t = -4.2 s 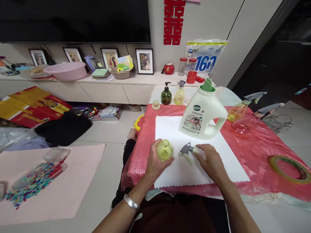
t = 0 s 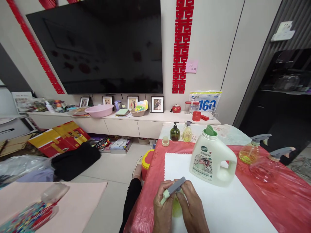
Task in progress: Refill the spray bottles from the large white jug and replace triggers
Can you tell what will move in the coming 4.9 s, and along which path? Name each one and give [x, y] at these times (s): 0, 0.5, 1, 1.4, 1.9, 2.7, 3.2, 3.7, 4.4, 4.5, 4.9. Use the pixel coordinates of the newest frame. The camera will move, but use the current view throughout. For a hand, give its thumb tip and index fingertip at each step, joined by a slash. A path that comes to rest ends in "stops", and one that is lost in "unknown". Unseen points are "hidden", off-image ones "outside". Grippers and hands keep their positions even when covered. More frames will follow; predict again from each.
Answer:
gray and pale green spray trigger: [174, 188] [173, 188] [173, 186] [174, 189] [175, 184] [174, 186] [173, 183] [173, 185] [173, 181] stops
left hand: [175, 189]/[175, 185] [174, 191]/[174, 184] [175, 190]/[174, 184] [174, 190]/[173, 182] [174, 190]/[173, 185] [178, 197]/[176, 189] [178, 190]/[175, 184] [176, 190]/[175, 185] [174, 189]/[175, 185] stops

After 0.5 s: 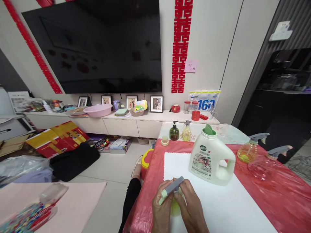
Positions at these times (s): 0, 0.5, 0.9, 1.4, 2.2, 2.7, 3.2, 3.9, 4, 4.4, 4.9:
gray and pale green spray trigger: [173, 187] [172, 186] [173, 188] [174, 183] [173, 185] [172, 182] [172, 184] [172, 180] [172, 181] [173, 179] [175, 180]
left hand: [174, 190]/[173, 183] [174, 189]/[173, 183] [173, 189]/[172, 181] [173, 189]/[173, 184] [177, 196]/[175, 189] [177, 189]/[174, 183] [175, 189]/[174, 184] [173, 188]/[174, 184] [173, 188]/[174, 185] [171, 188]/[172, 182] [175, 189]/[173, 183]

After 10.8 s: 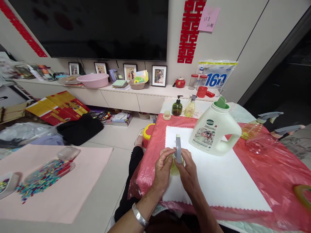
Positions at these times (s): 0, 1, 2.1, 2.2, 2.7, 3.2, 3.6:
translucent yellow spray bottle: [175, 166] [174, 166] [175, 166] [175, 166] [173, 163] [183, 164] [226, 168]
gray and pale green spray trigger: [178, 149] [179, 149] [178, 150] [178, 150] [175, 149] [191, 152] [245, 156]
left hand: [173, 156]/[175, 153] [173, 157]/[175, 152] [172, 155]/[175, 151] [172, 156]/[175, 150] [168, 159]/[170, 151] [170, 163]/[169, 156] [172, 167]/[170, 158]
right hand: [176, 157]/[173, 152] [175, 157]/[175, 152] [176, 157]/[176, 152] [176, 157]/[176, 152] [172, 161]/[173, 151] [177, 170]/[186, 152] [219, 170]/[230, 158]

